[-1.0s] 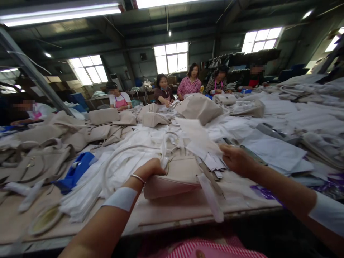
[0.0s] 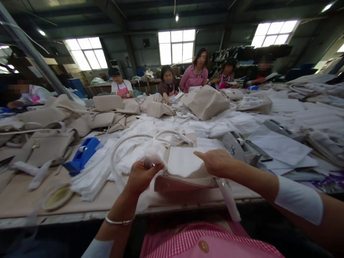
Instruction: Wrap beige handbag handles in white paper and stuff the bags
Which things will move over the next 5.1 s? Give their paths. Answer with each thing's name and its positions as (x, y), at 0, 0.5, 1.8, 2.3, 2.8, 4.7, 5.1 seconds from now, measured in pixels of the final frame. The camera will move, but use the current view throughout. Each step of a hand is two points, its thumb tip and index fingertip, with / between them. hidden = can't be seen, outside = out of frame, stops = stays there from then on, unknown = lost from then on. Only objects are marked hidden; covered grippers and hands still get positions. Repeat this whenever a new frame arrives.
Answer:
beige handbag: (185, 174) (184, 174) (187, 180) (192, 174) (196, 179) (193, 184) (194, 183)
white padding sheet: (187, 162) (180, 160) (183, 165) (187, 158) (189, 159) (181, 160) (184, 159)
translucent white strap sleeve: (152, 158) (142, 166) (150, 163) (158, 180) (159, 181) (158, 169) (163, 166)
left hand: (163, 165)/(160, 169) (160, 179)/(158, 172) (160, 172)/(155, 179) (170, 187)/(164, 201) (171, 186)/(167, 201) (167, 176)/(163, 186) (174, 175)/(170, 180)
right hand: (209, 162)/(196, 154) (199, 160)/(191, 152) (232, 200)/(218, 186) (218, 160)/(217, 167) (234, 175)/(229, 166) (205, 160)/(204, 161) (210, 162)/(208, 162)

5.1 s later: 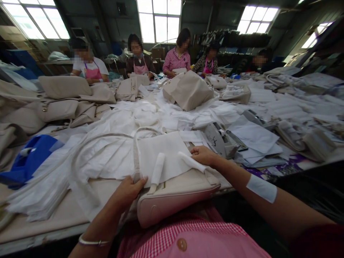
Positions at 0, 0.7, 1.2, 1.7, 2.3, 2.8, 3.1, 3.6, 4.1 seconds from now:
beige handbag: (174, 183) (178, 192) (184, 200) stops
white padding sheet: (164, 156) (175, 174) (182, 179) stops
translucent white strap sleeve: (137, 169) (139, 178) (123, 151) (190, 96) (191, 88) (194, 95) (189, 99) (187, 103) (213, 113)
left hand: (150, 179)/(146, 185) (150, 196)/(144, 201) (129, 153)/(139, 163) (188, 144)/(189, 145) (194, 110)/(195, 121) (195, 125)/(194, 135) (189, 119)/(189, 128) (181, 61)/(189, 78) (187, 55)/(199, 70)
right hand: (191, 159)/(189, 157) (208, 176)/(207, 175) (198, 149)/(200, 156) (184, 58)/(176, 55) (177, 91)/(171, 85) (178, 96)/(174, 89) (174, 104)/(171, 99) (186, 123)/(187, 132) (229, 152)/(225, 162)

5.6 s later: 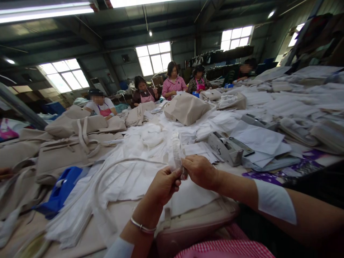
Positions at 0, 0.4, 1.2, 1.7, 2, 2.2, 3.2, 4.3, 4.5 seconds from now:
translucent white strap sleeve: (177, 153) (171, 155) (173, 158) (174, 159) (177, 164) (176, 163) (176, 159) (182, 161) (184, 160)
left hand: (184, 169)/(182, 174) (179, 170)/(181, 173) (180, 174)/(181, 179) (175, 170)/(173, 177) (182, 182)/(186, 182) (180, 179)/(182, 181) (181, 164)/(180, 169) (190, 166)/(190, 171) (189, 163)/(187, 171)
right hand: (184, 168)/(184, 171) (183, 167)/(182, 168) (178, 172)/(186, 178) (178, 180)/(184, 186) (180, 168)/(186, 173) (176, 177)/(179, 180) (181, 173)/(186, 178) (185, 157)/(190, 162) (184, 160)/(188, 163)

